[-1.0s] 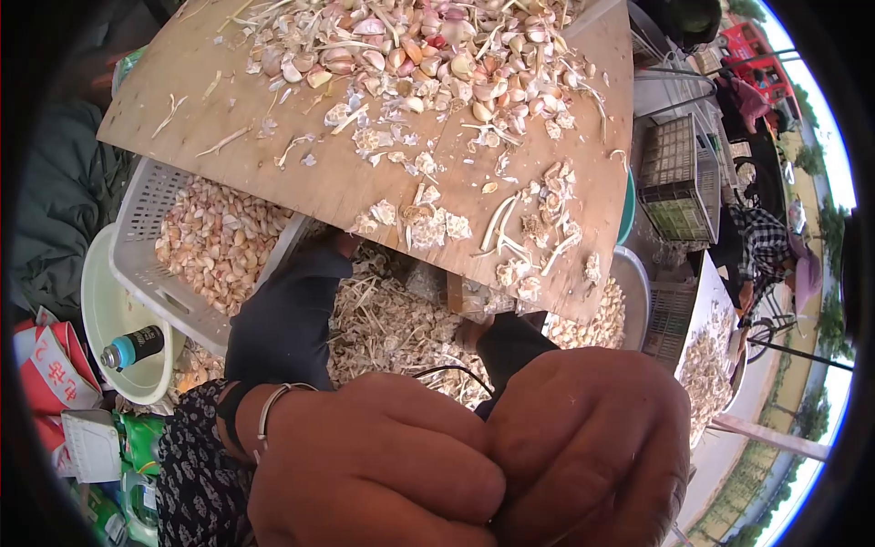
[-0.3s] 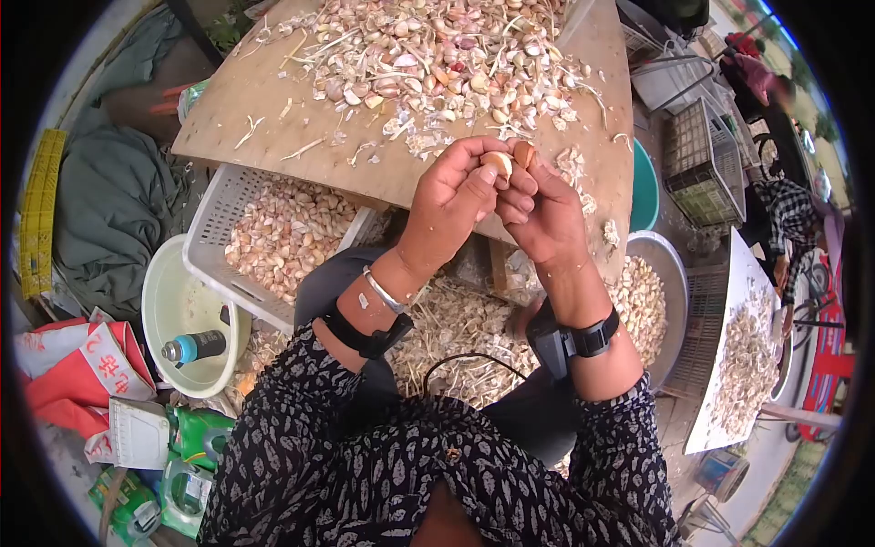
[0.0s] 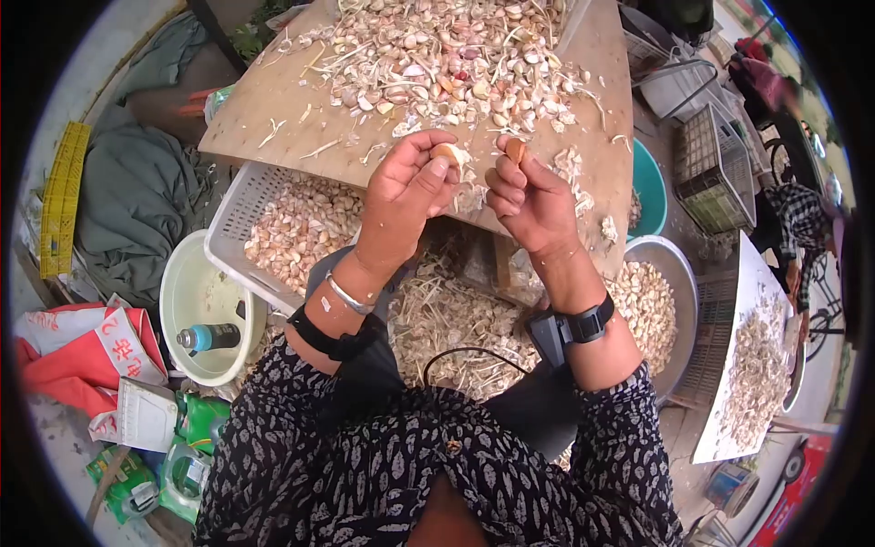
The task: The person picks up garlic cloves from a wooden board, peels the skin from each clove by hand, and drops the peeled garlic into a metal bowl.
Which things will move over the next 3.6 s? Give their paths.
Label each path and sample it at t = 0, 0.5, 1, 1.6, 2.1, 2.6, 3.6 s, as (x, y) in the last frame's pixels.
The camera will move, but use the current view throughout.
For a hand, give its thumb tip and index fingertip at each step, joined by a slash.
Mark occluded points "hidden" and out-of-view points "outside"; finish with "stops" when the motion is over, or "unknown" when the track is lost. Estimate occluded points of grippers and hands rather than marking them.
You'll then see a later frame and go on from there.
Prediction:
pale yellowish garlic clove: hidden hidden hidden hidden (438, 92) (410, 135) (420, 133)
left hand: (444, 158)/(451, 141) (657, 275)/(668, 246) (399, 118)/(407, 114) (430, 121)/(438, 118) (400, 120)/(415, 117) (399, 115)/(412, 118) (410, 106)/(418, 125)
right hand: (529, 151)/(505, 142) (533, 128)/(522, 121) (453, 120)/(453, 111) (481, 259)/(409, 272) (450, 82)/(431, 84) (472, 81)/(481, 73) (513, 68)/(524, 71)

